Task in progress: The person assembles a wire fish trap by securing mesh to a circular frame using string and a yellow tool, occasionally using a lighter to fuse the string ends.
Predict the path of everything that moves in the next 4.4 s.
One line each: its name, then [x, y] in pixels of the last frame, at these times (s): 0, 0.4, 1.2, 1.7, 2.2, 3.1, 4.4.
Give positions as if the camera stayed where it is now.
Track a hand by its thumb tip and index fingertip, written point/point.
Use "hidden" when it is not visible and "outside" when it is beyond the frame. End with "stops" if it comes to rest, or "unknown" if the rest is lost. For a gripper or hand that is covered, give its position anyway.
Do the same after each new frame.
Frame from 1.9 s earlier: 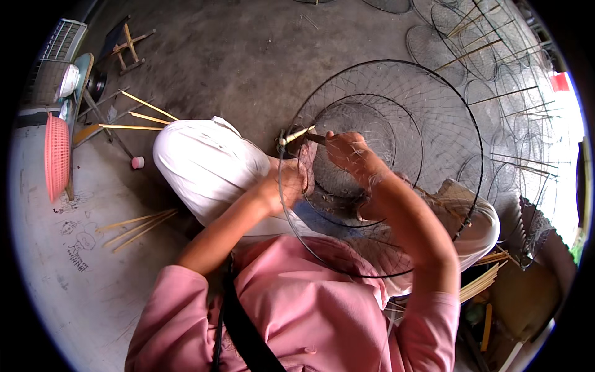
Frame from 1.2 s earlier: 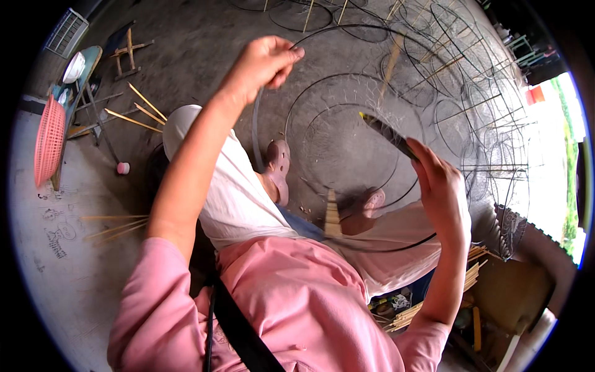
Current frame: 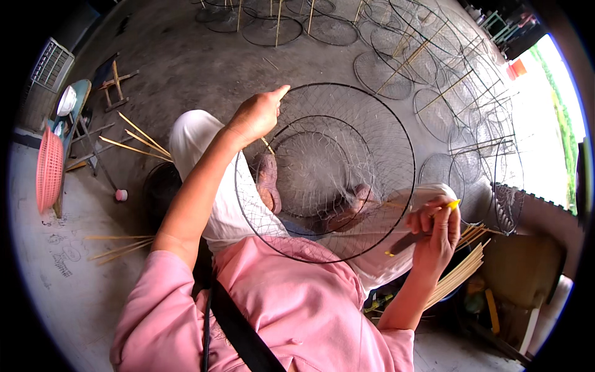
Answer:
round wire mesh fish trap: [324, 171] [318, 147] [309, 159] [296, 137] [275, 134] [263, 116] [287, 122]
yellow netting needle: [420, 231] [405, 253] [308, 199] [321, 187] [490, 271] [260, 173] [309, 162]
left hand: [262, 108]/[277, 89] [333, 188]/[349, 189] [250, 165]/[256, 170] [249, 105]/[252, 108] [231, 105]/[230, 109] [266, 92]/[277, 104] [272, 109]/[303, 125]
right hand: [436, 207]/[422, 203] [391, 254]/[391, 245] [308, 203]/[309, 165] [311, 186]/[312, 173] [465, 259]/[459, 254] [284, 163]/[282, 157] [308, 178]/[312, 163]

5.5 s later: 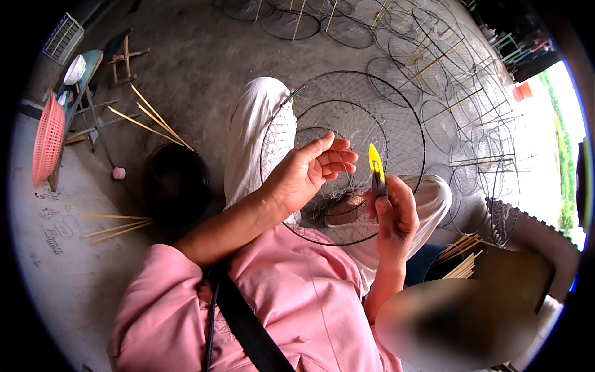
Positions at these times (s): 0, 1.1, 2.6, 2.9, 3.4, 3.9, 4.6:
round wire mesh fish trap: [342, 153] [335, 150] [321, 142] [305, 136] [315, 137] [326, 149] [323, 156]
yellow netting needle: [377, 177] [360, 172] [381, 312] [292, 128] [286, 132] [316, 146] [288, 129]
left hand: [320, 140]/[339, 143] [321, 150]/[344, 152] [319, 109]/[336, 111] [258, 67]/[289, 81] [310, 152]/[296, 127] [289, 182]/[286, 182] [269, 111]/[270, 115]
right hand: [369, 198]/[376, 173] [357, 191]/[360, 166] [322, 331]/[279, 322] [294, 126]/[286, 118] [295, 146]/[301, 149] [318, 156]/[322, 155] [288, 136]/[290, 136]

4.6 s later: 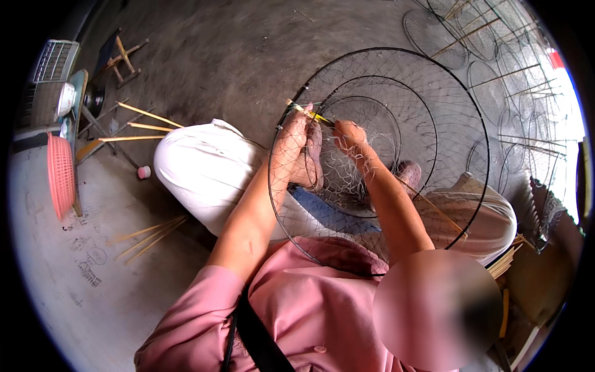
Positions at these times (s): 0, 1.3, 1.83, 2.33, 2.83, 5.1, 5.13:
round wire mesh fish trap: [374, 156] [369, 154] [369, 153] [370, 151] [376, 157] [418, 78] [418, 77]
yellow netting needle: [324, 121] [321, 110] [320, 110] [285, 146] [273, 109] [344, 223] [347, 221]
left hand: [297, 102]/[298, 106] [318, 119]/[317, 114] [316, 118]/[313, 110] [288, 105]/[286, 105] [267, 113]/[265, 114] [357, 217]/[359, 219] [359, 212]/[362, 214]
right hand: [326, 131]/[328, 130] [336, 116]/[335, 124] [322, 116]/[321, 119] [323, 113]/[325, 113] [373, 178]/[355, 180] [440, 149]/[446, 134] [442, 149]/[452, 130]

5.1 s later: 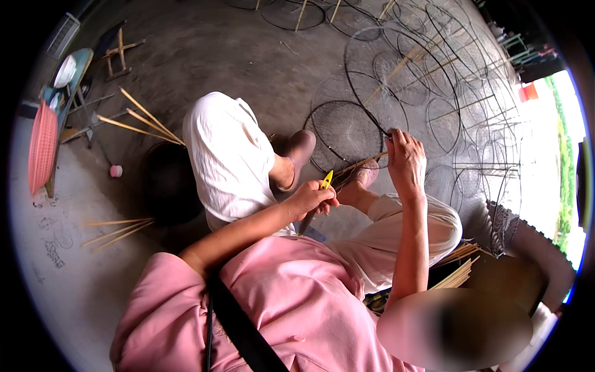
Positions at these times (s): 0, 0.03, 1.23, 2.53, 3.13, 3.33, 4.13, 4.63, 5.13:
round wire mesh fish trap: [379, 107] [379, 106] [376, 128] stops
yellow netting needle: [317, 198] [319, 197] [500, 310] [433, 266] [438, 252] [417, 235] [369, 205] [467, 285] [359, 177]
left hand: [326, 194]/[328, 196] [328, 190]/[330, 193] [360, 196]/[359, 196] [381, 206]/[383, 206] [371, 202]/[372, 203] [368, 201]/[369, 202] [358, 187]/[360, 188] [368, 191]/[371, 191] [341, 171]/[342, 170]
right hand: [380, 141]/[384, 133] [381, 141]/[387, 129] [482, 311]/[476, 313] [432, 278]/[419, 277] [433, 259]/[430, 255] [417, 247]/[419, 241] [376, 209]/[377, 204] [423, 282]/[424, 276] [364, 179]/[364, 174]

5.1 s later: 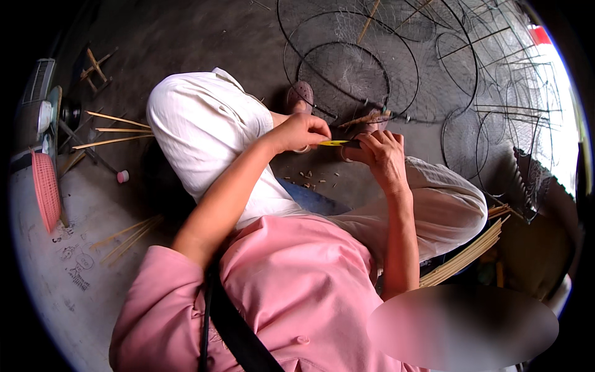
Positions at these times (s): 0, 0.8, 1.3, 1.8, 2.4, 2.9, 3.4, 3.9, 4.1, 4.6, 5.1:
round wire mesh fish trap: [363, 60] [363, 60] [363, 60] [356, 55] [365, 60] [357, 58] [363, 62] [366, 58] [357, 53] [352, 48] [345, 44]
yellow netting needle: [344, 143] [446, 339] [342, 169] [341, 165] [342, 159] [352, 136] [357, 133] [364, 133] [358, 130] [352, 133] [337, 143]
left hand: [316, 139]/[317, 136] [333, 190]/[337, 193] [327, 183]/[331, 179] [331, 161]/[332, 140] [340, 161]/[345, 139] [340, 135]/[338, 141] [342, 132]/[345, 136] [354, 132]/[354, 133] [348, 123]/[347, 126] [337, 126]/[338, 127] [324, 135]/[325, 136]
right hand: [352, 146]/[350, 138] [359, 243]/[363, 230] [340, 176]/[345, 174] [342, 166]/[343, 161] [345, 160]/[346, 152] [354, 137]/[355, 137] [358, 137]/[359, 137] [359, 137]/[364, 132] [350, 135]/[355, 129] [342, 136]/[347, 131] [327, 149]/[334, 144]

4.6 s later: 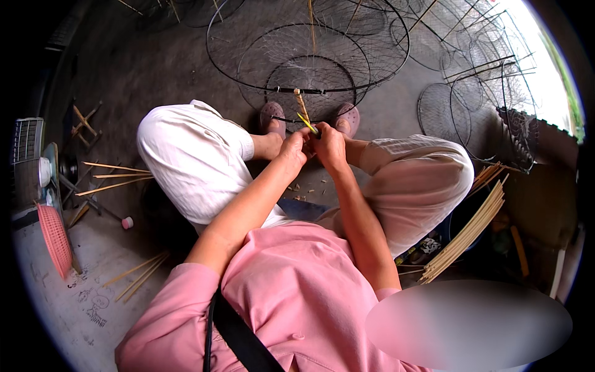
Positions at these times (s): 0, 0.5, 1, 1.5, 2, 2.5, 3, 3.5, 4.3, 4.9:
round wire mesh fish trap: [307, 58] [298, 56] [299, 70] [296, 61] stops
yellow netting needle: [311, 128] [296, 137] [295, 147] [325, 169] [295, 161] [269, 177] [254, 170] [263, 152] [261, 145] [214, 251]
dark-handled knife: hidden hidden hidden hidden hidden hidden [354, 200] [289, 165] [414, 251] hidden
left hand: [300, 127]/[302, 128] [287, 136]/[288, 136] [283, 151]/[285, 148] [331, 164]/[334, 164] [299, 157]/[294, 152] [274, 160]/[271, 153] [260, 158]/[263, 162] [259, 148]/[256, 149] [265, 144]/[268, 146] [187, 227]/[205, 232]
right hand: [303, 132]/[308, 127] [288, 144]/[294, 139] [292, 157]/[299, 150] [339, 197]/[344, 181] [381, 244]/[386, 242] [343, 241]/[359, 228] [338, 244]/[363, 220] [278, 158]/[273, 147] [410, 249]/[422, 236] [233, 280]/[244, 264]

